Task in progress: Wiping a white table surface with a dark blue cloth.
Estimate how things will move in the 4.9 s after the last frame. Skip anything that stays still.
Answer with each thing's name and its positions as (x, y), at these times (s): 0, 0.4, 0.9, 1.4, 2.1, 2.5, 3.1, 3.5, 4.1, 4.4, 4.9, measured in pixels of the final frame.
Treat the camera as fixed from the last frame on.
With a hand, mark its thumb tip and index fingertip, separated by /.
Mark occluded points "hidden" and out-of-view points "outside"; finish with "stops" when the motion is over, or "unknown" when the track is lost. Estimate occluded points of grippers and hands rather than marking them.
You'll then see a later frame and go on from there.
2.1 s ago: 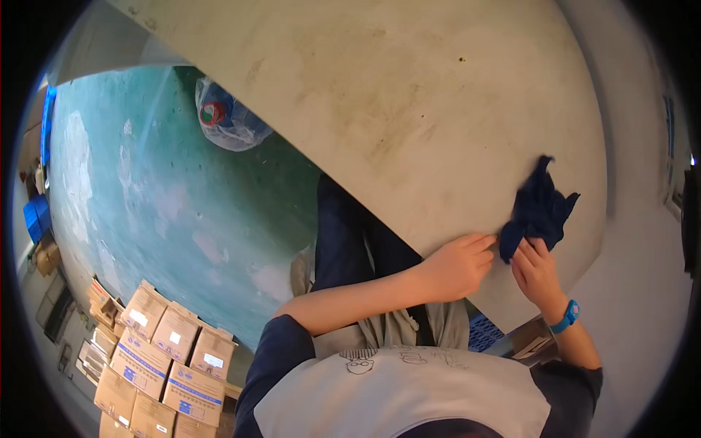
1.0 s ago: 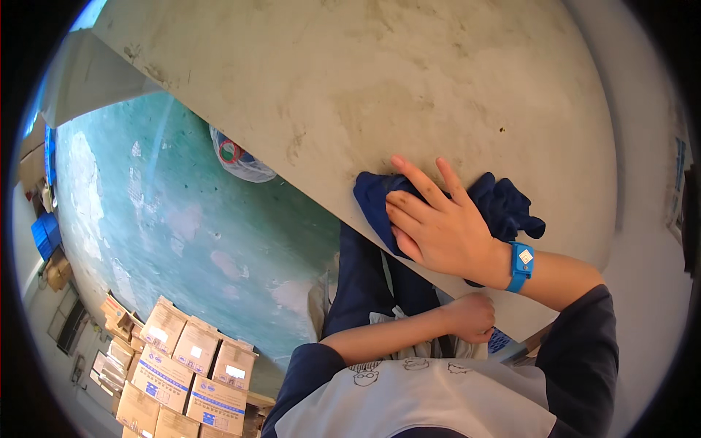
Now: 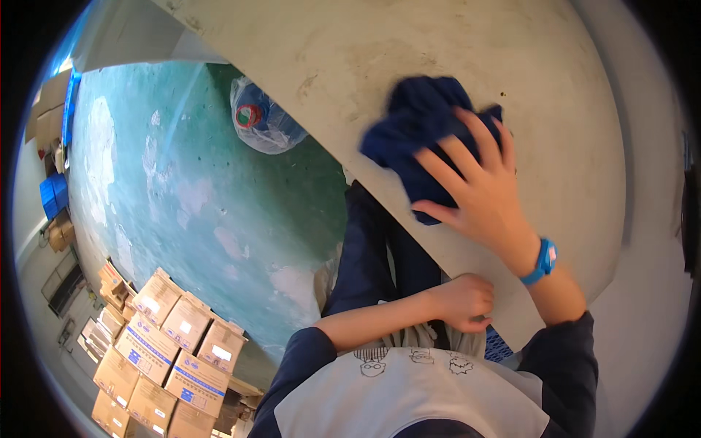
dark blue cloth: (429, 142) (505, 250) (503, 250) (377, 68) (496, 209) (337, 4) (482, 225) (352, 23) (467, 189) (311, 6) (493, 246)
left hand: (485, 321)/(471, 312) (355, 226)/(357, 208) (339, 183)/(355, 159) (346, 187)/(346, 178) (353, 192)/(356, 179) (353, 185)/(349, 175) (349, 190)/(351, 178) (341, 187)/(340, 177) (347, 189)/(351, 174) (354, 190)/(357, 172) (348, 183)/(344, 178)
right hand: (427, 200)/(423, 156) (486, 279)/(508, 249) (477, 271)/(492, 248) (322, 81)/(331, 47) (470, 214)/(489, 209) (281, 21)/outside (451, 231)/(465, 218) (303, 26)/outside (444, 200)/(448, 175) (266, 12)/outside (465, 257)/(475, 242)

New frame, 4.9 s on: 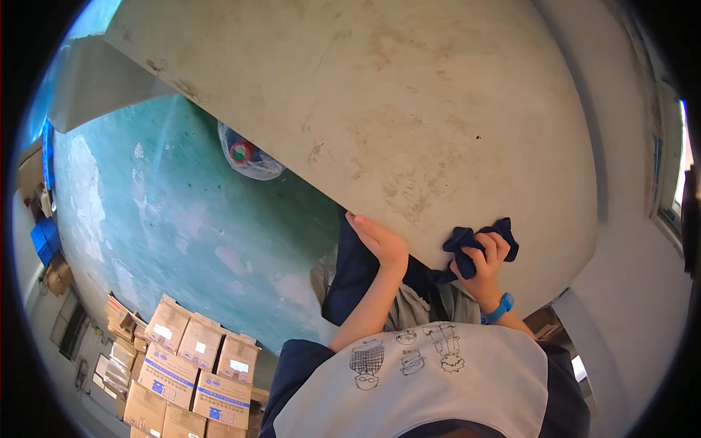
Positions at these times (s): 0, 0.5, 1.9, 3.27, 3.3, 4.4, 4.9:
dark blue cloth: (476, 249) (426, 172) (324, 35) (462, 240) (465, 245) (460, 233) (435, 47)
left hand: (353, 216)/(345, 205) (359, 224)/(351, 214) (356, 210)/(345, 202) (350, 215)/(338, 209) (350, 215)/(339, 209) (348, 221)/(335, 216) (348, 220)/(335, 210)
right hand: (454, 259)/(461, 248) (396, 173)/(405, 160) (281, 38)/(282, 1) (432, 244)/(442, 234) (439, 259)/(447, 252) (436, 233)/(450, 226) (396, 42)/(416, 21)

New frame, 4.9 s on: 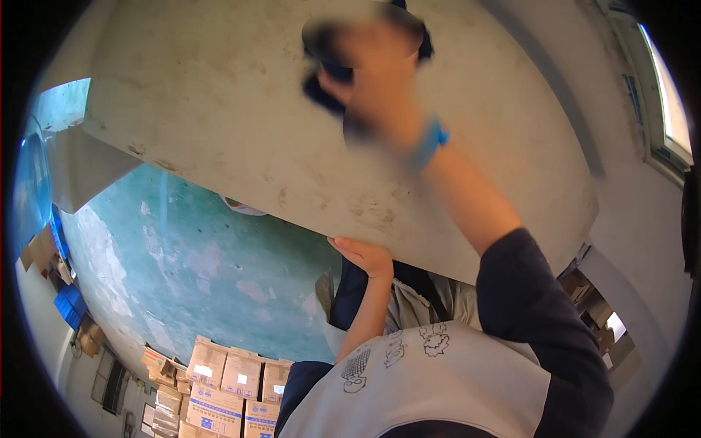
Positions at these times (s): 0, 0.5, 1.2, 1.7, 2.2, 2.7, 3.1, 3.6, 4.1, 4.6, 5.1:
dark blue cloth: (364, 64) (383, 78) (393, 80) (378, 109) (400, 158) (400, 163) (507, 224) (494, 205) (496, 230) (520, 241) (535, 267)
left hand: (336, 238)/(326, 230) (344, 237)/(328, 233) (339, 242)/(339, 227) (336, 245)/(333, 232) (339, 247)/(336, 238) (334, 232)/(330, 223) (318, 216)/(313, 204) (284, 181)/(295, 175) (323, 198)/(303, 207) (511, 187)/(522, 164) (516, 190)/(523, 164)
right hand: (328, 71)/(338, 46) (345, 51)/(360, 31) (361, 50)/(380, 37) (339, 105)/(350, 78) (372, 155)/(384, 140) (378, 189)/(381, 163) (500, 214)/(514, 209) (477, 198)/(496, 189) (474, 237)/(491, 226) (513, 226)/(525, 226) (530, 258)/(537, 261)

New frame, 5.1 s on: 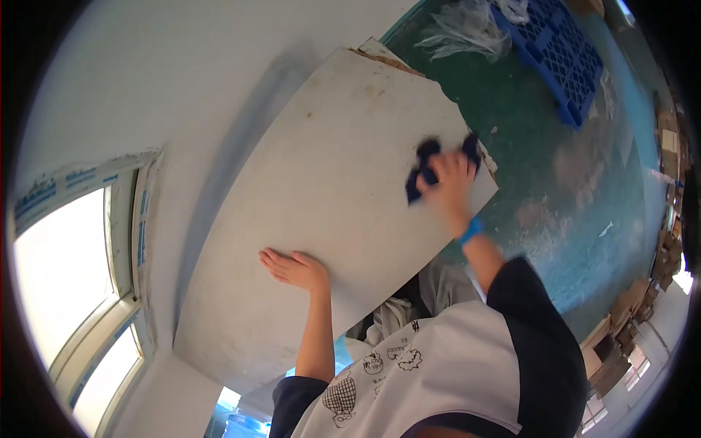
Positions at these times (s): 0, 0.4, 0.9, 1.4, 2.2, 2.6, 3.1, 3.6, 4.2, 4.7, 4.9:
dark blue cloth: (440, 168) (407, 134) (417, 154) (415, 147) (419, 112) (395, 94) (415, 111) (397, 97) (398, 97) (413, 117) (377, 99)
right hand: (420, 178)/(430, 165) (383, 142)/(395, 124) (393, 158)/(403, 144) (401, 165)/(403, 138) (402, 114)/(394, 107) (378, 91)/(372, 85) (403, 110)/(397, 107) (374, 91)/(371, 88) (377, 97)/(375, 93) (391, 123)/(391, 120) (352, 93)/(351, 90)

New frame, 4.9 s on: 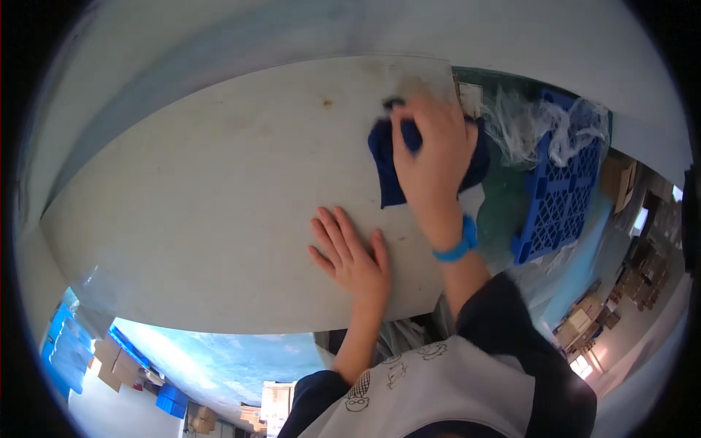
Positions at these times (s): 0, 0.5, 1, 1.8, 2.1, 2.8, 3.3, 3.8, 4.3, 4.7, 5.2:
dark blue cloth: (418, 153) (409, 173) (380, 133) (352, 171) (320, 141) (382, 195) (170, 185) (401, 256) (320, 243) (289, 279) (228, 288)
right hand: (399, 118)/(403, 115) (361, 150)/(365, 145) (337, 103)/(339, 97) (312, 163)/(316, 158) (291, 138)/(291, 135) (367, 203)/(359, 198) (151, 212)/(140, 211) (374, 252)/(362, 250) (315, 273)/(303, 270) (274, 292)/(257, 298) (214, 294)/(210, 297)

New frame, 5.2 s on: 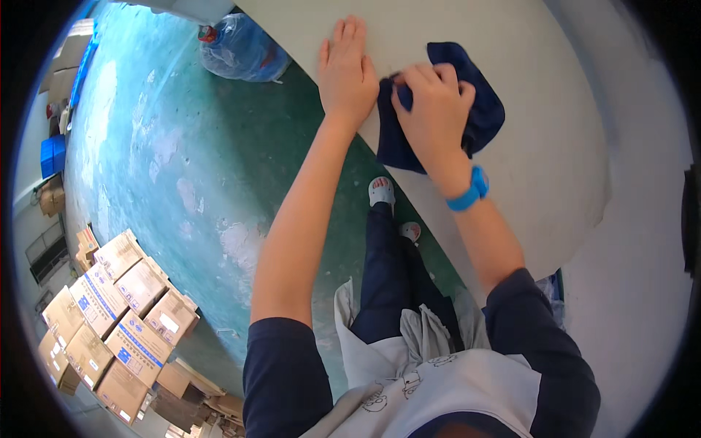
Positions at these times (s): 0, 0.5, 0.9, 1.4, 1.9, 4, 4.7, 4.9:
dark blue cloth: (440, 109) (450, 176) (455, 117) (507, 277) (481, 282) (516, 234) (508, 242) (519, 235)
left hand: (363, 56)/(362, 22) (346, 62)/(345, 29) (340, 53)/(344, 24) (326, 51)/(325, 26) (456, 275)/(437, 229) (507, 251)/(521, 245) (502, 252)/(517, 252) (513, 242)/(527, 248)
right hand: (398, 91)/(404, 86) (412, 195)/(413, 185) (395, 101)/(401, 91) (495, 275)/(502, 267) (520, 312)/(518, 272) (455, 289)/(475, 272) stops

